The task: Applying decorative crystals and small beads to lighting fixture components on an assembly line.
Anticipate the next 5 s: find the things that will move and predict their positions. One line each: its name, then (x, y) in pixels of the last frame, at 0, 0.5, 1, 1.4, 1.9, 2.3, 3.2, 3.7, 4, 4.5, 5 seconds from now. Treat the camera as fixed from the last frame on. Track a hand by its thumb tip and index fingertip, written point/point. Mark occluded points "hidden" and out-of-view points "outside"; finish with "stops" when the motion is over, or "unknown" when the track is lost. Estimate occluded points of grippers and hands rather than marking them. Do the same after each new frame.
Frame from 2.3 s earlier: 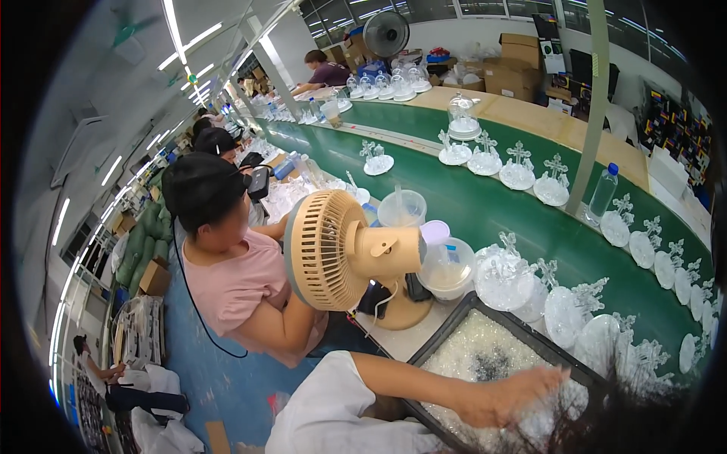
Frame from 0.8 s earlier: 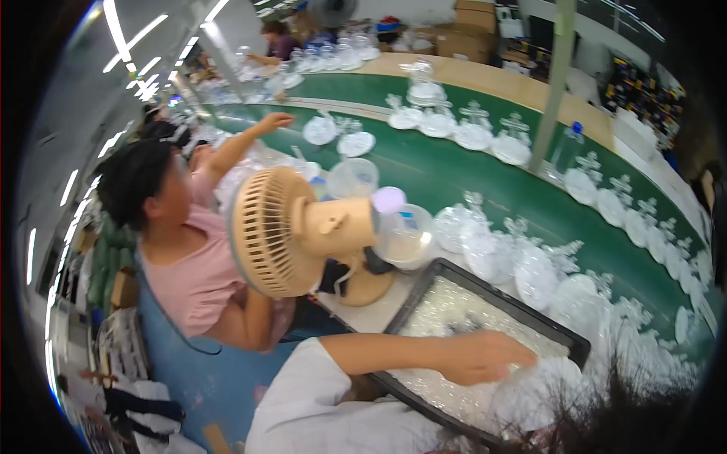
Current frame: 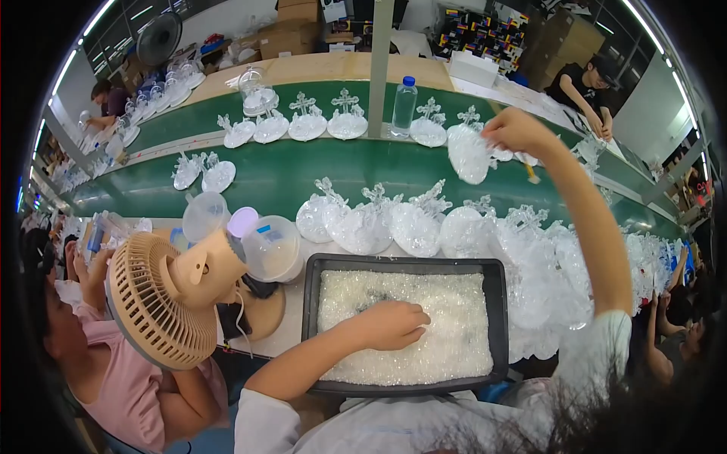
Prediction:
clear cross ornament on round white base: (469, 153) (526, 245) stops
clear cross ornament on round white base: (218, 175) (218, 175) (218, 175) (218, 175) (218, 175) (265, 163) (329, 133) (466, 317) (442, 330) (436, 338) (440, 329)
thin yellow-handled brush: (529, 170) (409, 169) (304, 178) (293, 203) (268, 153) (290, 122) hidden hidden (456, 313) (514, 325) (503, 337)
left hand: (421, 331)/(423, 324) (413, 327)/(414, 321) (412, 327)/(412, 321) (413, 329)/(412, 322) (412, 329)/(407, 323) (412, 326)/(409, 322) (412, 326)/(421, 309) (410, 341)/(425, 320) (396, 332)/(401, 302) (409, 356)/(408, 315) (408, 354)/(416, 324)
right hand: (487, 135)/(488, 139) (428, 141)/(429, 136) (316, 196)/(328, 191) (304, 209)/(312, 206) (282, 171)/(278, 159) (271, 159)/(273, 158) (370, 94)/(372, 92) (501, 290)/(502, 286) (468, 315)/(468, 304) (446, 360)/(453, 339) (472, 326)/(469, 315)

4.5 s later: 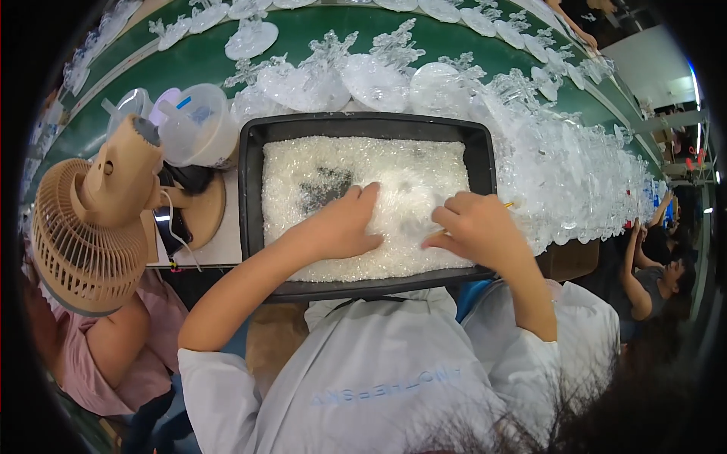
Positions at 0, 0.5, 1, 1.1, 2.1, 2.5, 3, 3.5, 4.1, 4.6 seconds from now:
clear cross ornament on round white base: (411, 216) (415, 203) (421, 180) (421, 178) (398, 189) (509, 85) outside (502, 34) stops
clear cross ornament on round white base: (251, 40) (251, 40) (251, 40) (251, 40) (251, 40) (251, 40) (251, 40) (387, 3) hidden (403, 281)
thin yellow-handled brush: (510, 205) (496, 220) (482, 232) (475, 232) (536, 206) (568, 191) hidden hidden hidden hidden
left hand: (379, 242)/(373, 190) (376, 239)/(383, 199) (387, 215)/(374, 166) (386, 218)/(377, 167) (377, 241)/(357, 155) (366, 187)/(373, 134) (387, 200)/(374, 198) (381, 192)/(377, 186) (411, 218)/(422, 187) (364, 207)/(354, 170)
right hand: (425, 247)/(433, 218) (457, 202)/(451, 188) (470, 194)/(452, 187) (467, 196)/(449, 191) (455, 198)/(447, 200) (559, 139)/(542, 151) (487, 28)/(493, 32) (428, 15)/(431, 10) (548, 8)/(549, 8) (470, 185)/(471, 182)

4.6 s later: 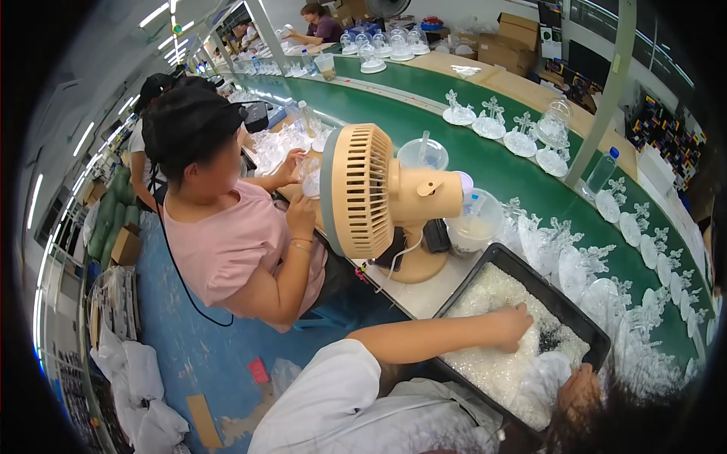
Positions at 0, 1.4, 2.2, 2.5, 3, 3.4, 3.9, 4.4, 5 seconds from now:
clear cross ornament on round white base: (548, 378) (538, 372) (565, 355) (567, 345) (562, 356) (567, 338) (574, 340) (574, 346) (710, 263)
left hand: (509, 347)/(520, 320) (497, 377)/(540, 351) (555, 334)/(567, 303) (551, 343)/(570, 311) (554, 354)/(575, 314) (527, 360)/(571, 320) (532, 367)/(565, 330) (554, 323)/(559, 318) (532, 350)/(537, 350)
right hand: (578, 372)/(580, 371) (547, 376)/(552, 362) (563, 380)/(562, 377) (551, 385)/(549, 378) (542, 392)/(540, 388) (540, 395)/(540, 388) (554, 389)/(550, 389) (572, 400)/(566, 398) (668, 253)/(664, 245)

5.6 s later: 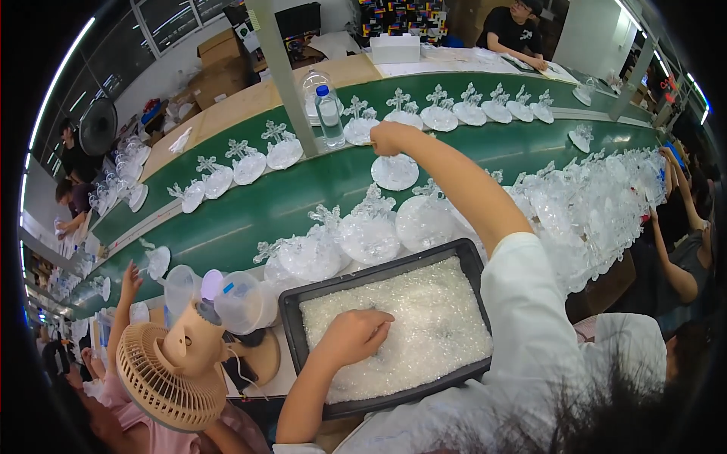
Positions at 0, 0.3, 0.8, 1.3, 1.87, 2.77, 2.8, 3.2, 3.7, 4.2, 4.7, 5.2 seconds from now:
clear cross ornament on round white base: (395, 170) (583, 161) stops
clear cross ornament on round white base: (157, 261) (157, 261) (157, 261) (157, 261) (157, 261) (157, 261) (157, 261) (157, 261) (197, 223) (443, 335) (435, 331) (434, 329)
thin yellow-handled brush: hidden (371, 131) (437, 252) (460, 333) hidden hidden hidden hidden hidden hidden hidden (515, 322)
left hand: (385, 328)/(389, 321) (386, 328)/(390, 321) (390, 330)/(393, 324) (391, 334)/(395, 326) (393, 334)/(396, 327) (437, 323)/(438, 307) (437, 322)/(438, 306) (443, 309)/(446, 286) (433, 322)/(436, 300) (392, 337)/(393, 299) (415, 339)/(423, 299) (411, 357)/(418, 298)
right hand: (380, 149)/(381, 150) (381, 141)/(392, 134) (447, 252)/(433, 249) (471, 326)/(449, 324) (429, 344)/(417, 340) (339, 238)/(318, 246) (307, 221)/(287, 228) (223, 219)/(225, 205) (222, 169)/(221, 162) (465, 284)/(463, 280) (454, 333)/(453, 312) (450, 359)/(454, 333)

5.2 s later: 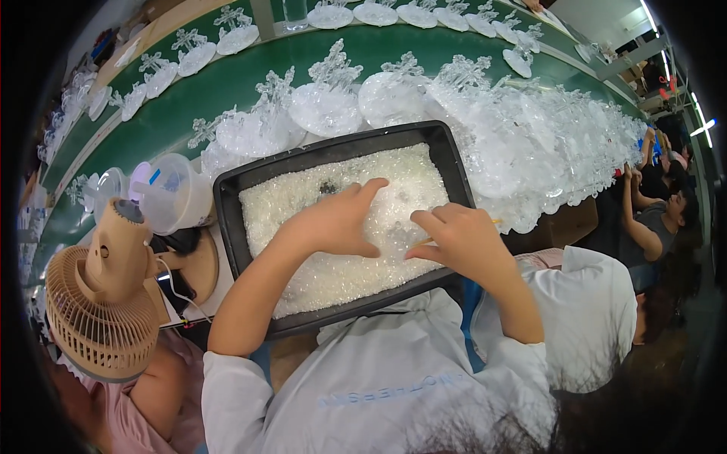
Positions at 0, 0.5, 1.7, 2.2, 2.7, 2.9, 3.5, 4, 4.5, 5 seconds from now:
clear cross ornament on round white base: (400, 221) (397, 223) (398, 192) (397, 192) (401, 191) (404, 192) (468, 70) (360, 47) (394, 50) (394, 50)
clear cross ornament on round white base: (87, 191) (87, 191) (87, 191) (87, 191) (87, 191) (87, 191) (87, 191) (87, 191) (87, 191) (151, 50)
thin yellow-handled brush: (498, 221) hidden (464, 247) (464, 247) (463, 248) (468, 243) (559, 174) (271, 67) (170, 71) outside
left hand: (372, 257)/(380, 185) (385, 256)/(387, 183) (391, 188)/(395, 159) (380, 189)/(390, 156) (379, 197)/(393, 146) (393, 210)/(404, 154) (382, 179)/(394, 164) (383, 222)/(384, 217) (380, 226)/(380, 222) (376, 214)/(373, 210)
right hand: (419, 259)/(425, 228) (403, 228)/(409, 213) (447, 220)/(440, 213) (449, 221)/(443, 215) (449, 218)/(446, 213) (454, 219)/(450, 214) (536, 80)/(524, 85) (353, 25)/(354, 27) (193, 69)/(180, 69) (185, 51)/(185, 49)

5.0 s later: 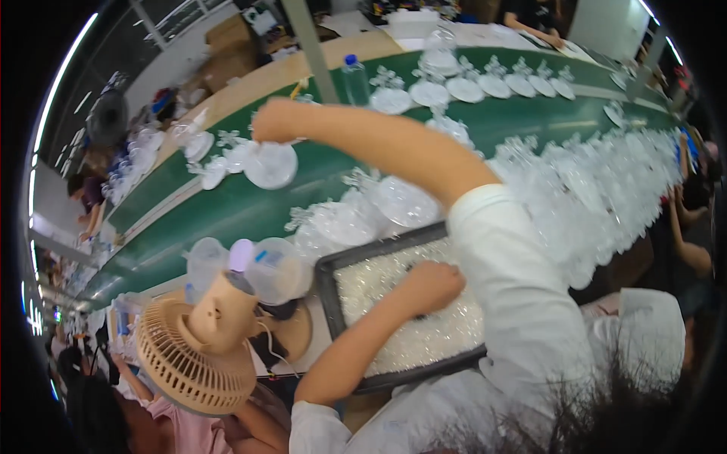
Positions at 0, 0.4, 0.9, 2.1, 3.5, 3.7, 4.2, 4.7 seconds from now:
clear cross ornament on round white base: (270, 162) (572, 245) (512, 272) (465, 288) (477, 271) (473, 269) (470, 268) (468, 263)
thin yellow-handled brush: (296, 91) (448, 85) (534, 265) hidden (520, 313) (516, 315) stops
left hand: (454, 288)/(451, 284) (489, 277)/(498, 250) (446, 310)/(449, 285) (447, 319)/(445, 261) (461, 287)/(461, 253) (461, 283)/(461, 245) (451, 277)/(457, 246) (436, 273)/(444, 233)
right hand: (270, 140)/(269, 137) (490, 106)/(491, 100) (518, 251)/(531, 251) (485, 304)/(483, 280) (513, 285)/(502, 268) (509, 289)/(499, 271) (505, 285)/(496, 265) (509, 283)/(499, 264)

